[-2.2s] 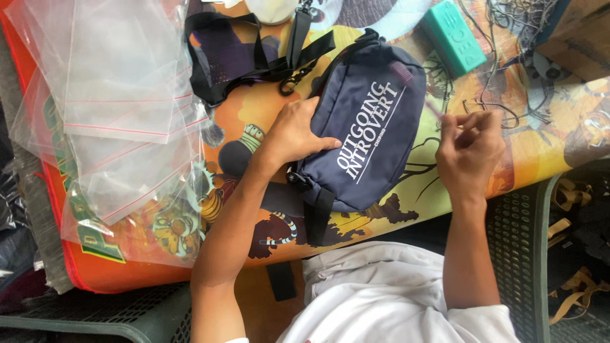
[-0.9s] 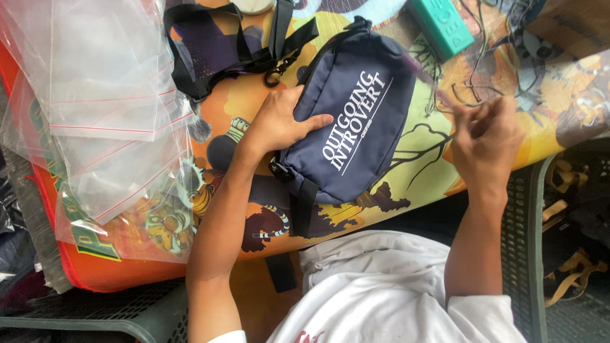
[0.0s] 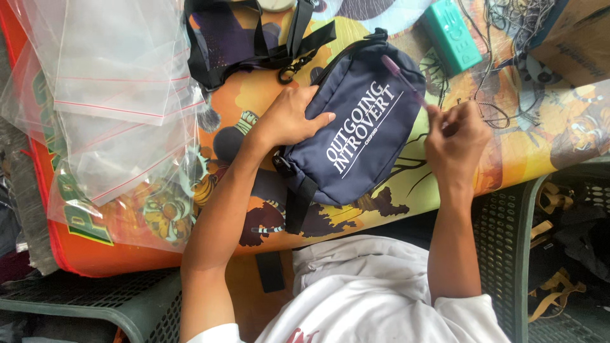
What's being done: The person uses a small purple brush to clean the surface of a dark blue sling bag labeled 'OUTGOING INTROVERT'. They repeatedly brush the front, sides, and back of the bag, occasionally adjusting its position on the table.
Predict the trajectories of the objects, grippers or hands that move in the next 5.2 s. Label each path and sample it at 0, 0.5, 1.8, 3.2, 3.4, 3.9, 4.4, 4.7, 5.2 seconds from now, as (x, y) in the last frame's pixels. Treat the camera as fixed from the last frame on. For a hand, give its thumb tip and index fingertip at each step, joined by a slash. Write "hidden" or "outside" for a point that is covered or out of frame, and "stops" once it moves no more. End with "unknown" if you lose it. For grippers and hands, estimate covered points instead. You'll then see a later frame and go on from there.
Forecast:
dark blue sling bag: (356, 122) (355, 112) (355, 107) (356, 109) (356, 110) (356, 112) (356, 109) stops
small purple toothbrush: (416, 93) (398, 156) (374, 158) (354, 176) (407, 129) (422, 77) (411, 97) (439, 109) (447, 123)
left hand: (333, 113)/(315, 113) (334, 105)/(312, 82) (334, 99)/(313, 79) (333, 102)/(318, 80) (334, 102)/(315, 82) (330, 117)/(321, 84) (333, 113)/(320, 83) stops
right hand: (434, 103)/(446, 122) (409, 154)/(426, 158) (400, 170)/(387, 166) (378, 188)/(371, 184) (424, 147)/(421, 138) (440, 99)/(432, 81) (428, 114)/(418, 112) (470, 138)/(463, 126) (470, 146)/(459, 135)

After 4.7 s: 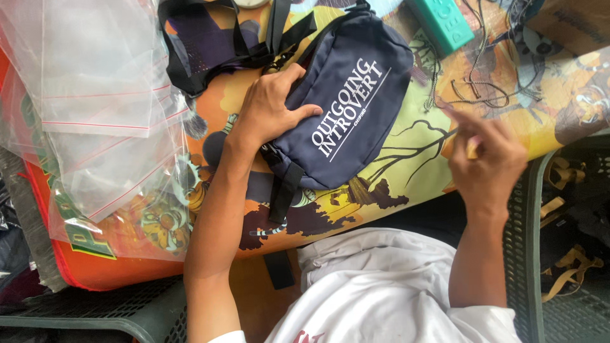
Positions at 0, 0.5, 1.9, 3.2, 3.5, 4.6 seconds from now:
dark blue sling bag: (343, 101) (345, 101) (346, 79) stops
small purple toothbrush: (429, 95) (438, 109) (420, 134) (400, 109) (406, 89) (398, 86)
left hand: (321, 110)/(301, 81) (323, 109)/(302, 80) (314, 77)/(294, 74) (305, 82)/(305, 80) stops
right hand: (464, 123)/(455, 111) (464, 132)/(451, 121) (439, 157)/(430, 146) (422, 126)/(412, 116) (420, 111)/(414, 96) (415, 103)/(401, 89)

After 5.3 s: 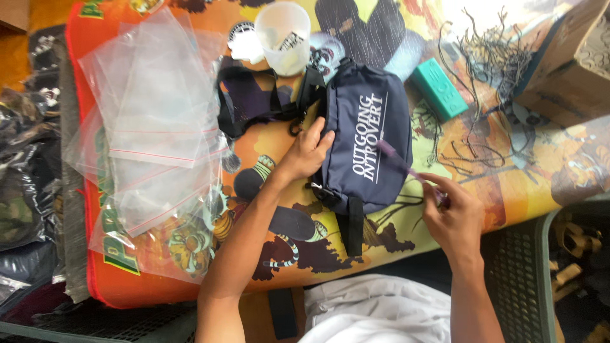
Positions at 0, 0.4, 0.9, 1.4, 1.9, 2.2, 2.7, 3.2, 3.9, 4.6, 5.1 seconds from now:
dark blue sling bag: (365, 138) (363, 138) (364, 140) (364, 140) (367, 141) (367, 154) (365, 171) (364, 172) (365, 171) (382, 142) (412, 171)
small purple toothbrush: (410, 171) (414, 165) (421, 167) (399, 181) (436, 155) (408, 158) (409, 133) (418, 157) (457, 149) (416, 213) (534, 178)
left hand: (329, 135)/(329, 124) (330, 136)/(330, 128) (334, 134)/(322, 139) (331, 136)/(328, 137) (335, 137)/(331, 123) (337, 150)/(343, 146) (342, 165)/(341, 164) (348, 176)/(342, 164) (347, 170)/(339, 163) (344, 146)/(349, 125) (334, 145)/(344, 135)
right hand: (427, 188)/(421, 175) (432, 186)/(424, 172) (443, 188)/(436, 175) (421, 199)/(413, 190) (452, 179)/(446, 166) (425, 175)/(414, 164) (429, 148)/(420, 138) (436, 174)/(428, 168) (468, 170)/(470, 158) (399, 202)/(399, 200) (512, 179)/(532, 190)

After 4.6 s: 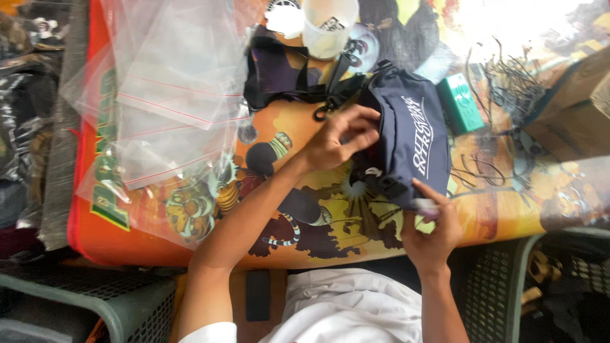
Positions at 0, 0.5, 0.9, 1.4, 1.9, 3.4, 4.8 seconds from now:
dark blue sling bag: (408, 138) (428, 171) (393, 155) (390, 167) stops
small purple toothbrush: (427, 212) (535, 197) (436, 164) (406, 163) (433, 153) (461, 172) (463, 190)
left hand: (372, 135)/(379, 116) (364, 132)/(374, 124) (358, 120)/(359, 106) (359, 127)/(344, 141) (360, 141)/(344, 140) (356, 129)/(344, 135) (354, 130)/(338, 135)
right hand: (411, 199)/(414, 196) (514, 196)/(530, 208) (454, 186)/(438, 203) (418, 177)/(415, 172) (442, 170)/(439, 164) (468, 191)/(464, 179) (472, 206)/(473, 194)

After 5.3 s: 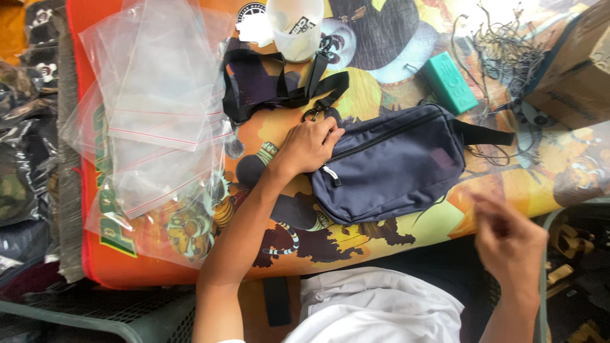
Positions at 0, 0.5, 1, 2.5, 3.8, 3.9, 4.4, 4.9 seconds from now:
dark blue sling bag: (388, 164) (387, 164) (389, 161) (395, 159) (387, 129) (386, 126) (386, 130) (389, 132)
small purple toothbrush: (464, 186) (420, 213) (427, 199) (488, 191) (425, 157) (407, 150) (404, 134) (404, 137)
left hand: (340, 131)/(326, 136) (340, 131)/(325, 137) (341, 131)/(332, 138) (344, 132)/(332, 137) (327, 107)/(327, 113) (325, 106)/(324, 111) (337, 116)/(329, 117) (338, 118)/(330, 120)
right hand: (481, 210)/(477, 194) (443, 233)/(432, 224) (446, 218)/(444, 220) (509, 219)/(498, 204) (441, 179)/(433, 167) (425, 173)/(417, 159) (420, 151)/(412, 139) (423, 156)/(415, 145)

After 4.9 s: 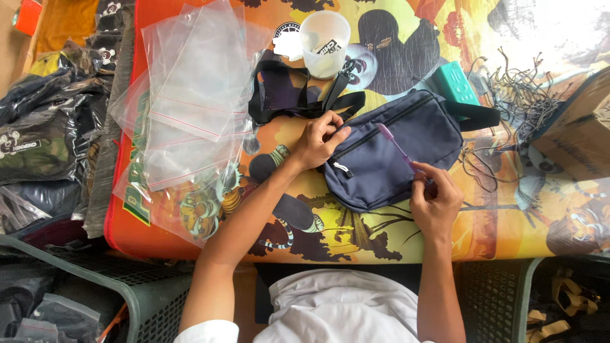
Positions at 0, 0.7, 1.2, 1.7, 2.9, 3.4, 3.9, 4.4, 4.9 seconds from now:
small purple toothbrush: (405, 156) (401, 158) (400, 160) (394, 167) (397, 157) (407, 150) (429, 151) (435, 211) (464, 208)
left hand: (347, 130)/(341, 131) (350, 133)/(345, 133) (352, 132)/(346, 134) (340, 122)/(342, 136) (342, 136)/(342, 134) (343, 134)/(342, 134) (341, 137)/(345, 134) (342, 137)/(341, 137) (343, 143)/(345, 139)
right hand: (420, 177)/(413, 165) (417, 176)/(411, 164) (416, 177)/(410, 167) (409, 179)/(408, 170) (416, 171)/(412, 163) (421, 163)/(417, 157) (438, 165)/(436, 159) (449, 231)/(445, 223) (476, 224)/(478, 221)

